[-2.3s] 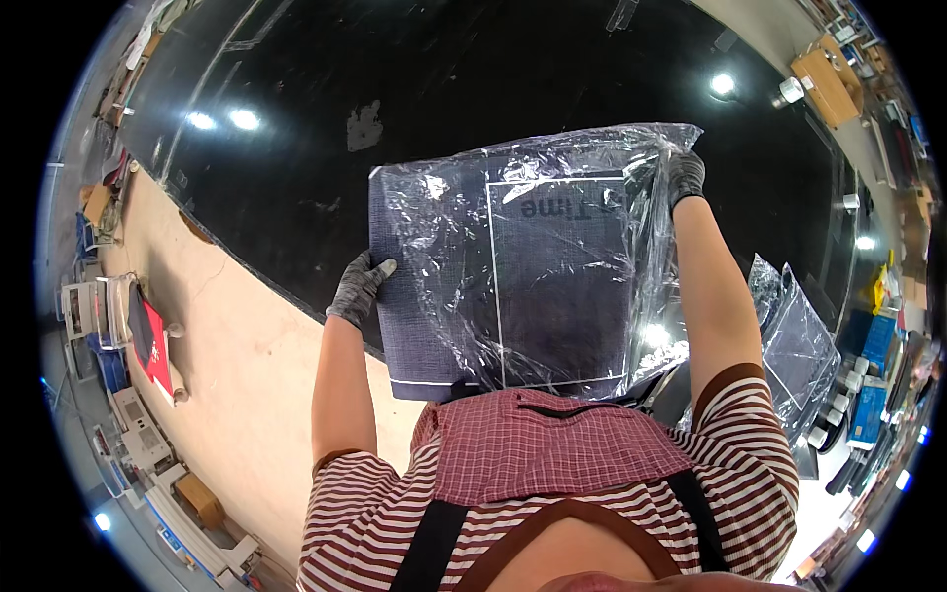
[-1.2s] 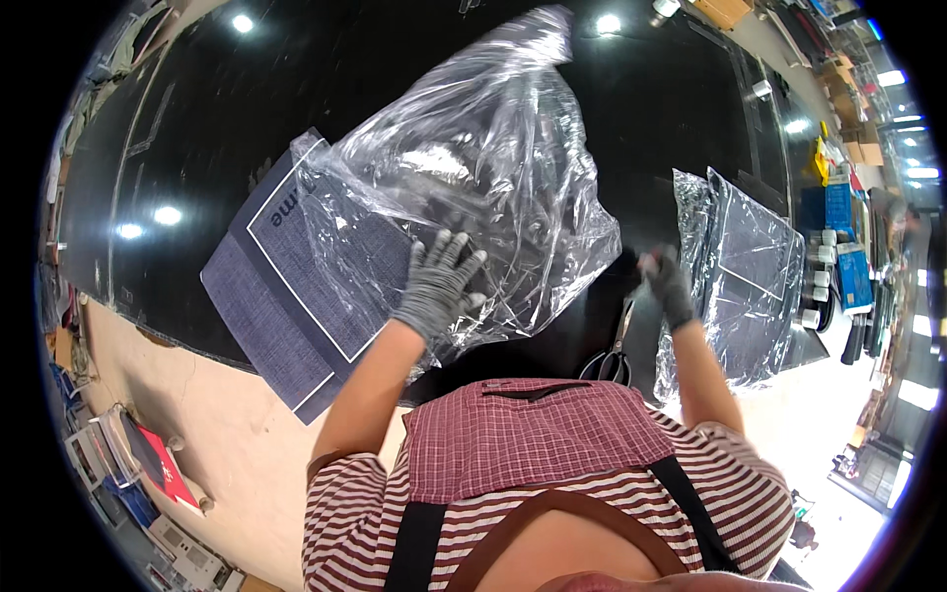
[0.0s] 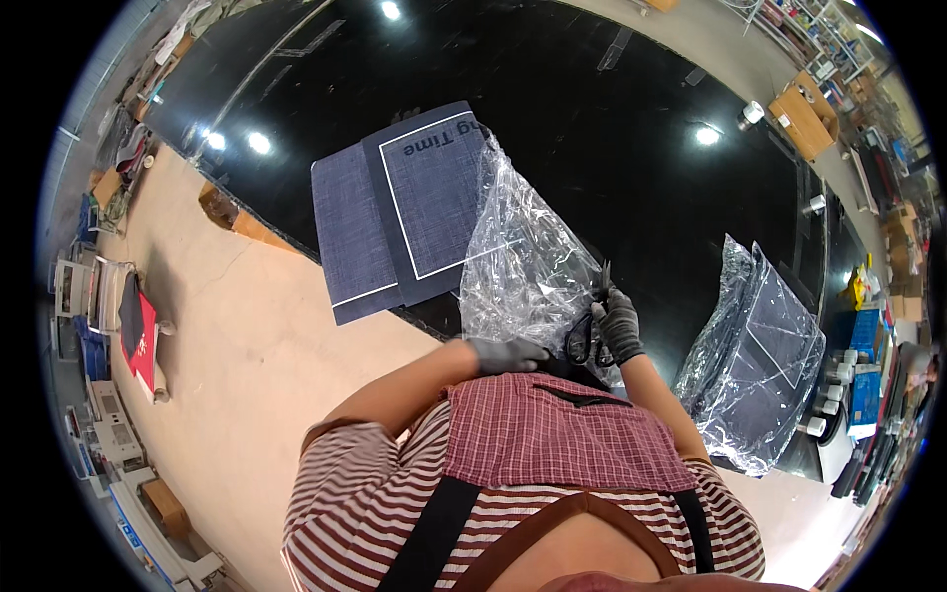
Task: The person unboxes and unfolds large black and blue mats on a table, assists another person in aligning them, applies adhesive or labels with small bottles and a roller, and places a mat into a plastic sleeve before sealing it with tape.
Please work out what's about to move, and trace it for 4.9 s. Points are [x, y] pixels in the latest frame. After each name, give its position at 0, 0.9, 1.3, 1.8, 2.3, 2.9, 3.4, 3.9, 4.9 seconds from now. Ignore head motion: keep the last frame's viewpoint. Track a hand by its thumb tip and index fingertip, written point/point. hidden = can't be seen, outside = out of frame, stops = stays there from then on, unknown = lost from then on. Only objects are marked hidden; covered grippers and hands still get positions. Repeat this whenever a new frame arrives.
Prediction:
blue L-shaped mat with black backing: [414, 215] [377, 196] [378, 182] [429, 221] [376, 189] [345, 184] [338, 190] [353, 185] [374, 201]
clear plastic sleeve: [525, 266] [576, 245] [568, 258] stops
black scissors: [592, 323] [605, 344] [596, 323] [596, 323] [596, 323] hidden hidden hidden hidden
left hand: [537, 376]/[551, 354] [313, 191]/[302, 182] [443, 225]/[444, 211] [419, 258]/[408, 216] [241, 116]/[242, 109] [223, 137]/[228, 127] [271, 165]/[274, 145] [291, 181]/[294, 158] [314, 194]/[320, 165]
right hand: [596, 306]/[606, 289] [632, 257]/[647, 241] [480, 213]/[489, 206] [538, 284]/[554, 285] [548, 295]/[558, 296] [586, 320]/[603, 321] [484, 284]/[498, 265] [394, 288]/[413, 280] [319, 397]/[322, 396]

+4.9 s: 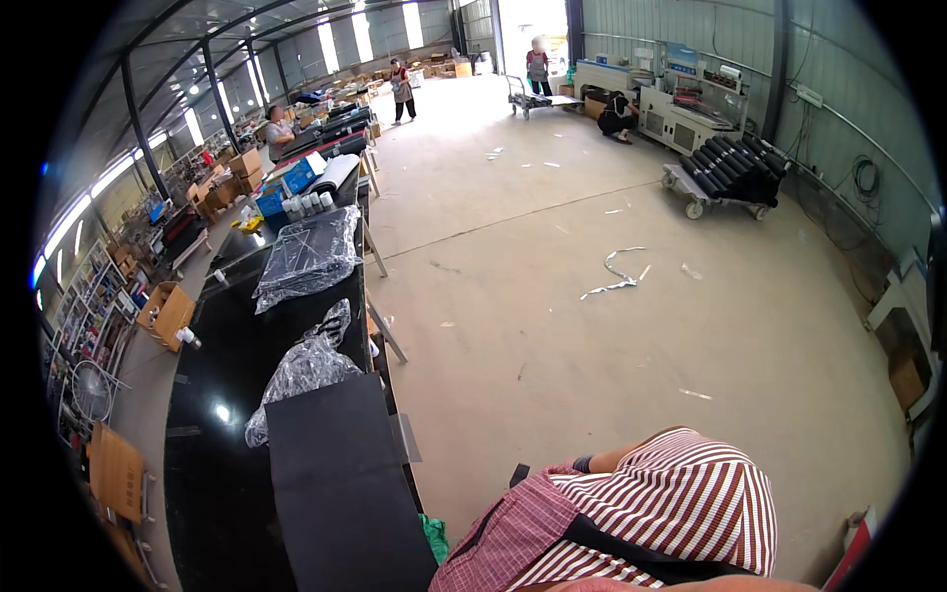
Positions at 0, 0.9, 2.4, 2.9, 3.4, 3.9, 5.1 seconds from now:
blue L-shaped mat with black backing: [348, 511] [348, 511] outside outside outside outside outside
left hand: [389, 575]/[364, 586] outside unknown
right hand: [584, 466]/[583, 466] [574, 466]/[574, 466] [551, 432]/[551, 433] [560, 439]/[561, 440] [564, 439]/[565, 440] [575, 444]/[576, 445] [453, 583]/[443, 573]

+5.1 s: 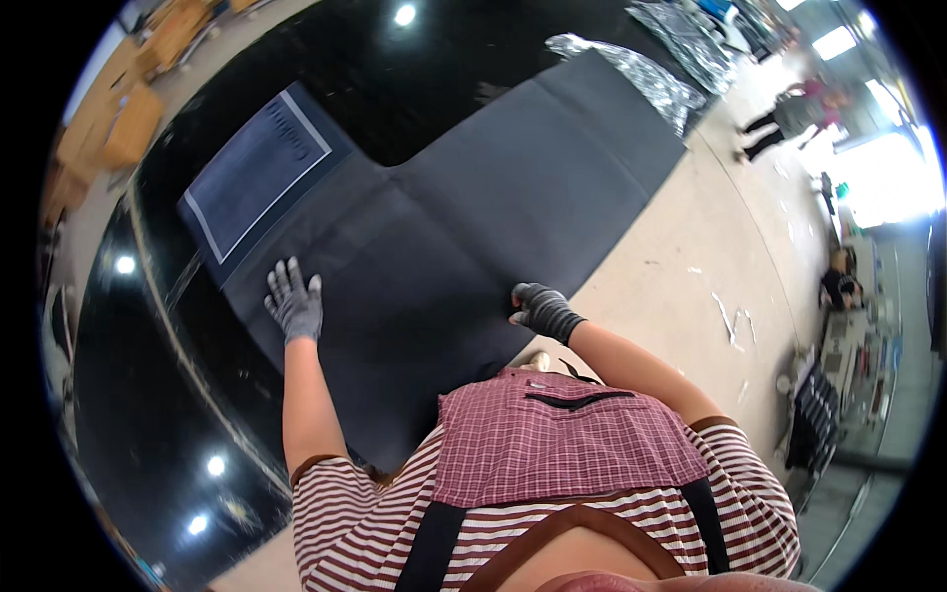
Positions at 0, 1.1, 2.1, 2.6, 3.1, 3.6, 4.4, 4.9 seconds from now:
blue L-shaped mat with black backing: [436, 244] [419, 242] [421, 231] [402, 249] [402, 249] [402, 249] [394, 251] [395, 255]
left hand: [313, 279]/[288, 261] [297, 400]/[290, 400] [312, 401]/[301, 402] [316, 402]/[307, 404] [320, 397]/[313, 399] [321, 396]/[316, 399] [321, 397]/[315, 398] [307, 391]/[303, 393]
right hand: [513, 320]/[519, 303] [586, 353]/[588, 353] [588, 357]/[588, 357] [589, 346]/[590, 348] [590, 337]/[590, 337] [589, 331]/[589, 330] [585, 324]/[584, 321] [566, 277]/[560, 277]

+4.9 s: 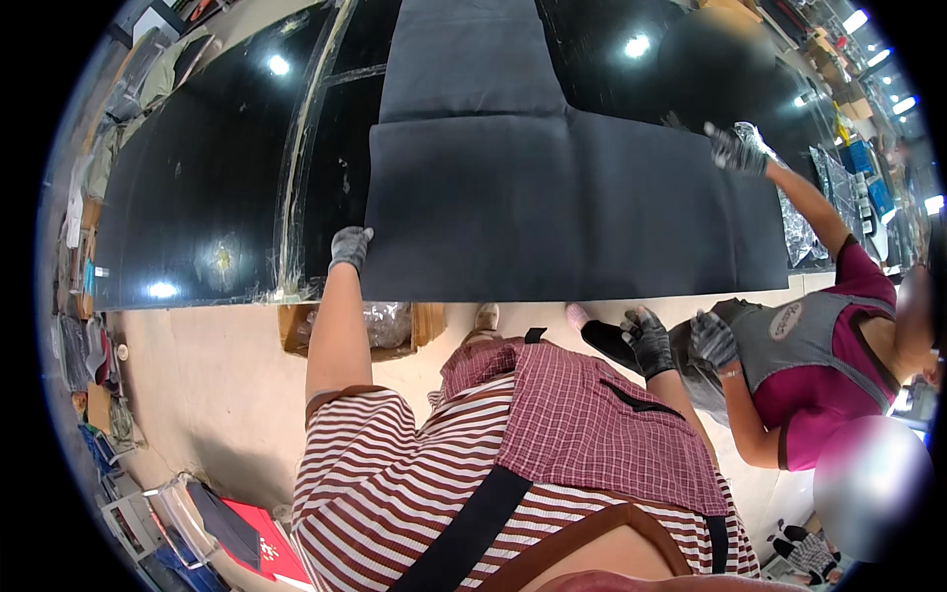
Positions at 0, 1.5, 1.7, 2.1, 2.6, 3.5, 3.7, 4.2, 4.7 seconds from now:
blue L-shaped mat with black backing: [525, 192] [528, 192] [518, 201] [522, 181] [507, 154] [518, 151] [509, 118] [499, 128] [518, 137]
left hand: [371, 232]/[365, 232] [457, 76]/[447, 56] [339, 120]/[353, 128] [365, 230]/[360, 232] [345, 90]/[345, 94] [406, 3]/[402, 3] outside [364, 36]/[366, 36] outside
right hand: [641, 308]/[635, 307] [637, 291]/[635, 294] [635, 287]/[634, 289] [627, 281]/[628, 282] [618, 222]/[619, 221] [522, 175]/[526, 152] stops

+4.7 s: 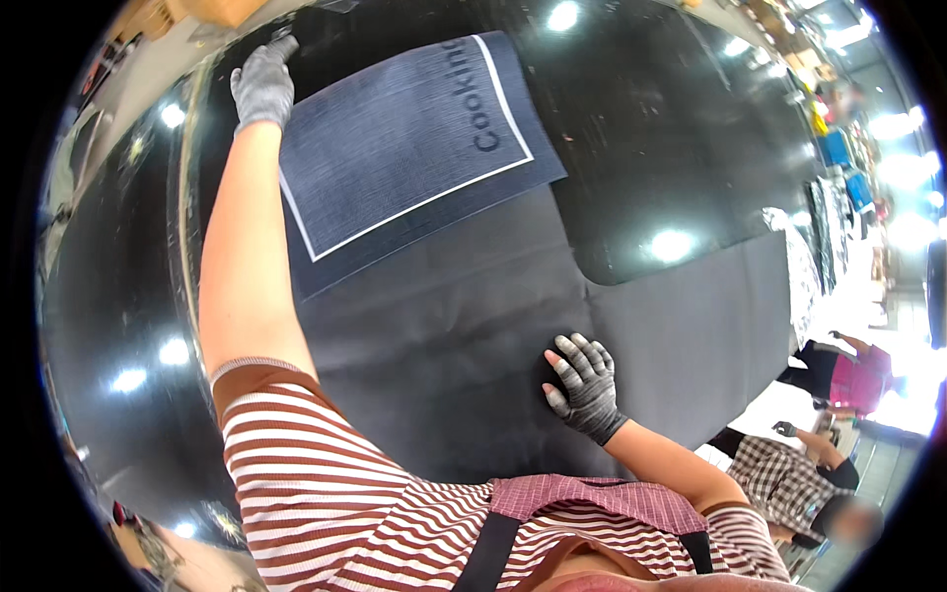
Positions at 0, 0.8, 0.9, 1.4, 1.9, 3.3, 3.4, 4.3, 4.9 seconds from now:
blue L-shaped mat with black backing: [511, 296] [502, 310] [498, 311] [502, 312] [503, 312] [572, 350] [578, 349] [562, 346] [566, 356]
left hand: [286, 60]/[291, 44] [251, 171]/[239, 169] [247, 207]/[239, 203] [271, 149]/[257, 124] [325, 101]/[325, 74] [486, 527]/[487, 515] [483, 530]/[483, 516] [518, 482]/[505, 463] [527, 478]/[514, 460]
right hand: [549, 386]/[552, 354] [546, 382]/[550, 349] [543, 384]/[545, 353] [543, 386]/[545, 354] [535, 386]/[538, 354] [607, 443]/[610, 414] [608, 444]/[616, 415] [763, 337]/[762, 336] [716, 402]/[720, 389]

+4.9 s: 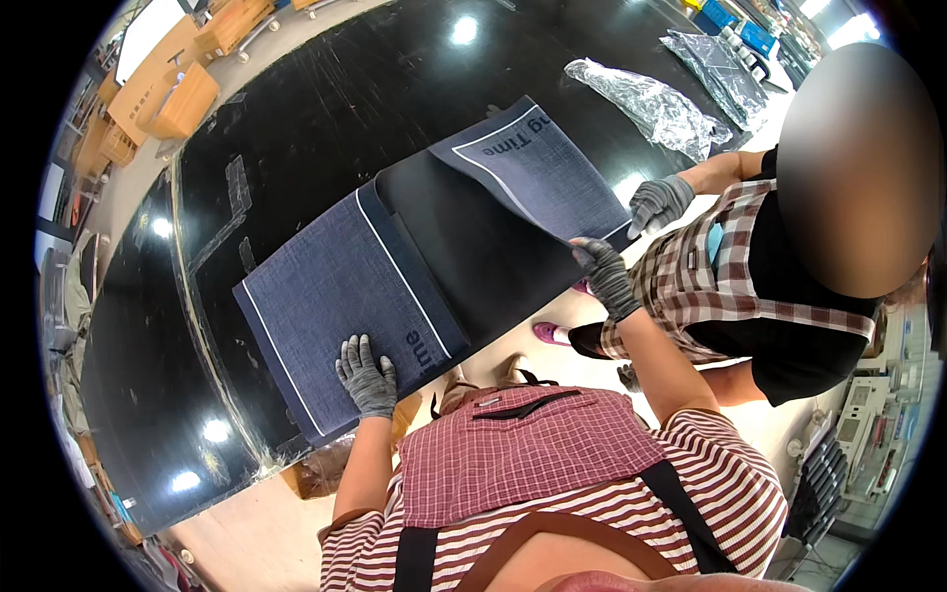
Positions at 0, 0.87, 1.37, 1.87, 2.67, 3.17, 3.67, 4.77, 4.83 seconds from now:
blue L-shaped mat with black backing: [429, 266] [413, 282] [316, 320] [339, 321] [348, 315] [346, 317] [350, 309] [450, 201] [450, 197]
left hand: [382, 360]/[362, 339] [420, 377]/[413, 353] [260, 364]/[294, 348] [302, 395]/[303, 393] [288, 261]/[283, 247] [259, 277]/[240, 260] [283, 350]/[283, 356] [506, 183]/[487, 178] [555, 175]/[535, 170]
right hand: [570, 260]/[569, 245] [596, 213]/[605, 198] [328, 420]/[313, 383] [442, 307]/[456, 287] [456, 325]/[465, 305] [434, 332]/[452, 309] [425, 311]/[443, 292] [573, 181]/[561, 174] [578, 163]/[563, 161]

